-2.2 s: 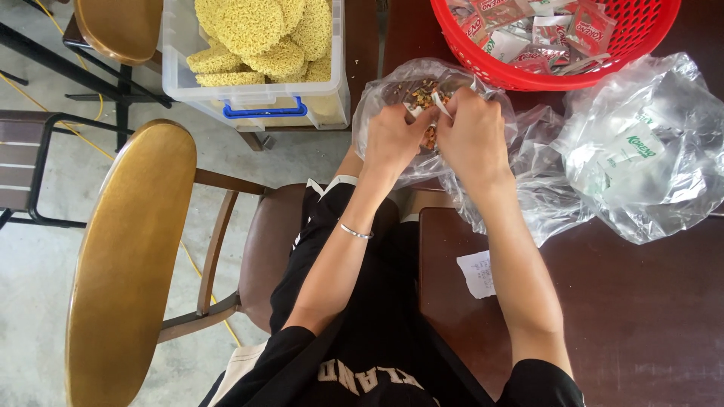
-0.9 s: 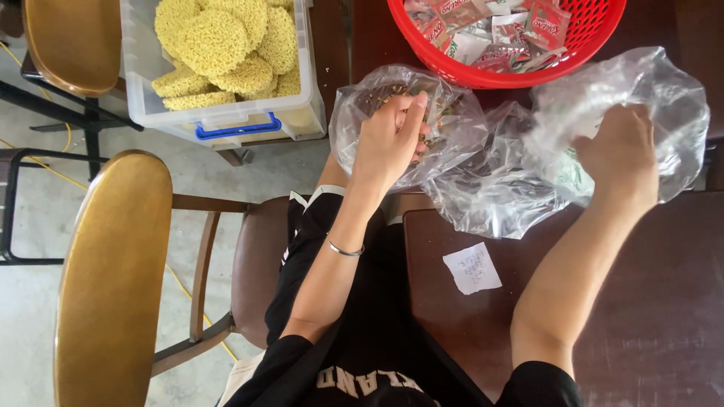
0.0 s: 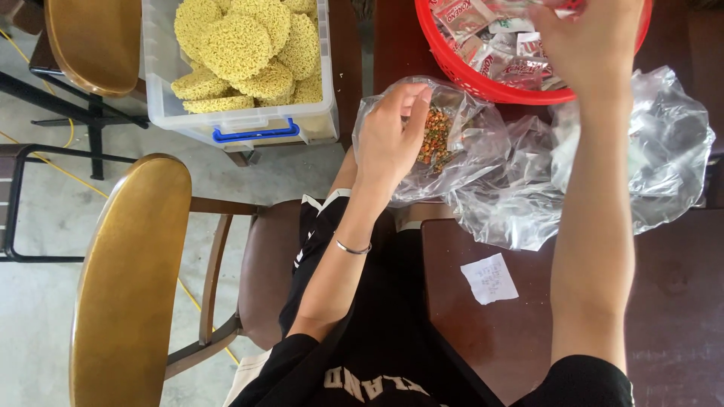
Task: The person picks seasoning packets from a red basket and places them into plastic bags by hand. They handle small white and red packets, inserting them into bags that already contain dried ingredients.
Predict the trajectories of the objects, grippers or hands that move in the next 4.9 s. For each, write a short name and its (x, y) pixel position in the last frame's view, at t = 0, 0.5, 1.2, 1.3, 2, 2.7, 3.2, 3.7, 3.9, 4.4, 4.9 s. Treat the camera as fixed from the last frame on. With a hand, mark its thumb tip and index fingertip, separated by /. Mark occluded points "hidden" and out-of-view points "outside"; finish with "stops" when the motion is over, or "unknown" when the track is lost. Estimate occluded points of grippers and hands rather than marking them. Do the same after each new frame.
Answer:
white sachet with green print: hidden (444, 131) (430, 140) (429, 141) (423, 124) (434, 121) (434, 111) (431, 116) (516, 116) hidden hidden
left hand: (427, 96)/(423, 88) (448, 115)/(445, 109) (428, 101)/(423, 102) (423, 97)/(420, 102) (402, 101)/(409, 104) (416, 113)/(416, 108) (427, 115)/(421, 104) (426, 120)/(424, 107) (433, 121)/(427, 88) (429, 120)/(427, 102) (434, 121)/(433, 105)
right hand: (535, 24)/(545, 13) (461, 111)/(462, 100) (442, 155)/(456, 152) (442, 157)/(457, 152) (441, 130)/(446, 123) (445, 128)/(450, 124) (436, 139)/(448, 102) (436, 130)/(452, 111) (548, 132)/(557, 118) (607, 165)/(642, 141) (506, 40)/(515, 14)

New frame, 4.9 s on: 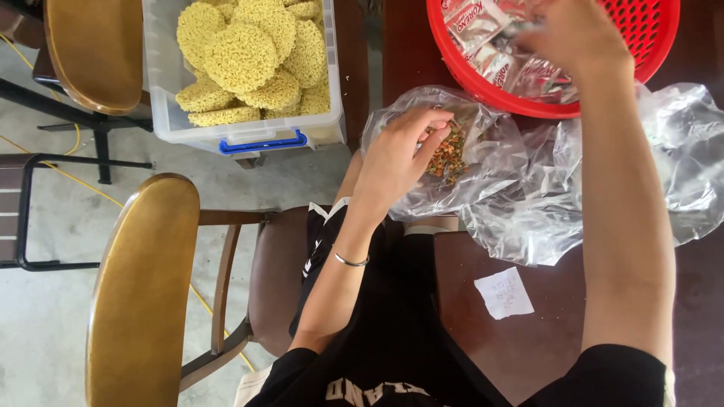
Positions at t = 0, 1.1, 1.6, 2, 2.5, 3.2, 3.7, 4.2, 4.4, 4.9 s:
white sachet with green print: (523, 31) (435, 140) (426, 144) (466, 132) (448, 163) (449, 174) (447, 157) (438, 152) (432, 149) (432, 149)
left hand: (446, 133)/(446, 117) (424, 129)/(418, 125) (413, 127)/(407, 124) (392, 124)/(407, 103) (444, 148)/(440, 135) (446, 144)/(438, 141) (443, 121)/(433, 121) (433, 112)/(422, 116) (429, 111)/(417, 116) (427, 107)/(415, 113)
right hand: (521, 44)/(531, 16) (453, 134)/(452, 115) (451, 133)/(451, 120) (471, 141)/(467, 133) (465, 151)/(472, 144) (460, 152)/(471, 155) (457, 145)/(474, 154) (476, 158)/(488, 154) (468, 161)/(477, 153) (442, 172)/(445, 156)

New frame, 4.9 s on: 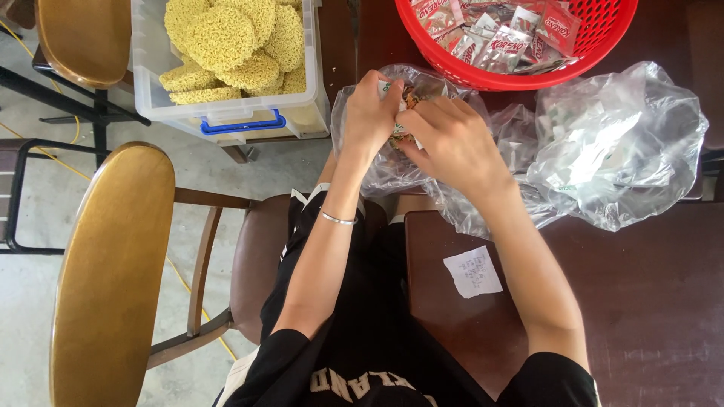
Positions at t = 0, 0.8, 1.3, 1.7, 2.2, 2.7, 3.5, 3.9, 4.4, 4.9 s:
white sachet with green print: (399, 116) (410, 100) (407, 109) (415, 108) (439, 111) hidden hidden hidden hidden hidden
left hand: (400, 81)/(390, 88) (394, 98)/(381, 66) (405, 115)/(399, 84) (411, 115)/(406, 95) (421, 116)/(416, 77) (436, 107)/(436, 88) (450, 87)/(441, 62) (460, 80)/(457, 51) (455, 83)/(460, 51) (455, 86)/(461, 51)
right hand: (410, 139)/(410, 121) (426, 104)/(431, 96) (426, 114)/(431, 107) (431, 118)/(438, 110) (455, 114)/(460, 104) (596, 149)/(619, 135) (492, 68)/outside (507, 6)/outside (513, 76)/(520, 29) (540, 46)/(541, 30)

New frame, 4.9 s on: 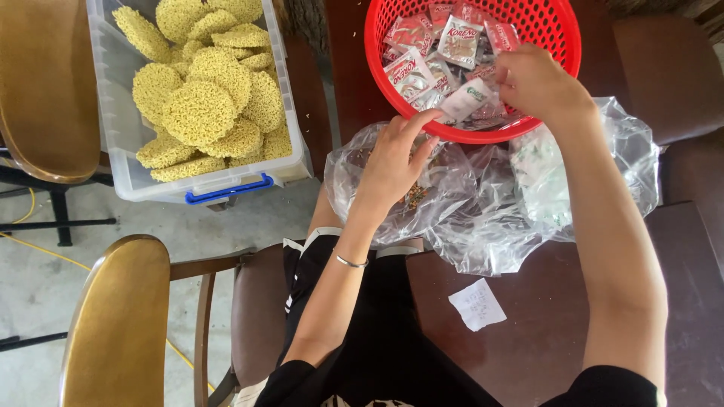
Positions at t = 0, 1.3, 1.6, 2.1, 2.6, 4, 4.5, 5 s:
white sachet with green print: (465, 101) (447, 104) (405, 144) (404, 143) (414, 169) (397, 179) (390, 187) (389, 187)
white sachet with green print: hidden (485, 69) (440, 107) hidden hidden hidden hidden hidden
left hand: (436, 142)/(438, 111) (432, 139)/(415, 98) (395, 145)/(404, 134) (399, 158)/(409, 144) (409, 175)/(402, 159) (394, 171)/(389, 164) (389, 172)/(385, 167) (387, 169)/(380, 164)
right hand: (504, 89)/(503, 74) (473, 93)/(476, 74) (447, 127)/(459, 112) (428, 183)/(420, 148) (427, 165)/(432, 154) (414, 171)/(416, 160) (403, 175)/(409, 171) (400, 170)/(405, 166)

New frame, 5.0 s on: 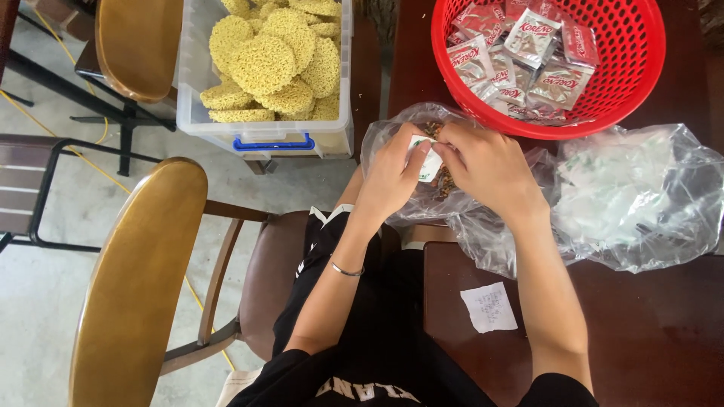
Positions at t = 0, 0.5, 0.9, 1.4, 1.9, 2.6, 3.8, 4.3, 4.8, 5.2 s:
white sachet with green print: (425, 159) (430, 156) (432, 153) (441, 162) (446, 168) (448, 161) hidden (439, 135) (440, 134) (441, 144)
left hand: (426, 144)/(421, 139) (428, 134)/(418, 134) (430, 123)/(422, 125) (442, 123)/(434, 122) (440, 128)/(436, 126) (436, 118)/(430, 121) (434, 114)/(432, 120) (431, 101)/(423, 110) (432, 106)/(423, 111) (437, 108)/(428, 109)
right hand: (440, 145)/(445, 143) (441, 136)/(452, 139) (443, 141)/(453, 139) (451, 150)/(457, 149) (448, 146)/(460, 147) (444, 141)/(449, 131) (439, 143)/(448, 129) (443, 140)/(453, 135) (440, 142)/(448, 131) (444, 137)/(454, 125)

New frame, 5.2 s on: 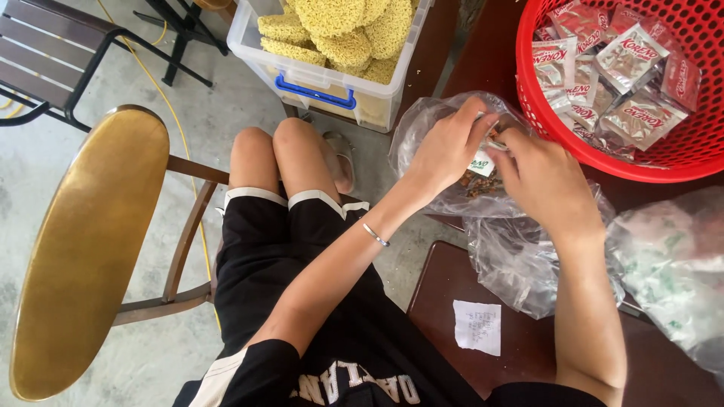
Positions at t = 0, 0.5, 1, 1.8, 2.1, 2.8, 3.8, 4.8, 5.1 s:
white sachet with green print: (483, 161) (496, 142) (486, 141) (489, 133) (492, 124) (497, 131) (493, 136) (493, 143) (494, 156)
left hand: (492, 120)/(482, 117) (498, 127)/(487, 123) (494, 123)/(483, 127) (487, 112)/(493, 123) (481, 107)/(488, 120) (477, 115)/(493, 126) (467, 117)/(481, 129) (488, 140)/(488, 150) (491, 144)/(489, 148)
right hand: (490, 155)/(505, 145) (497, 148)/(509, 146) (500, 153)/(503, 147) (508, 140)/(516, 158) (518, 140)/(517, 158) (515, 147)/(521, 166) (521, 131)/(526, 146) (507, 177)/(501, 159) (509, 175)/(511, 160)

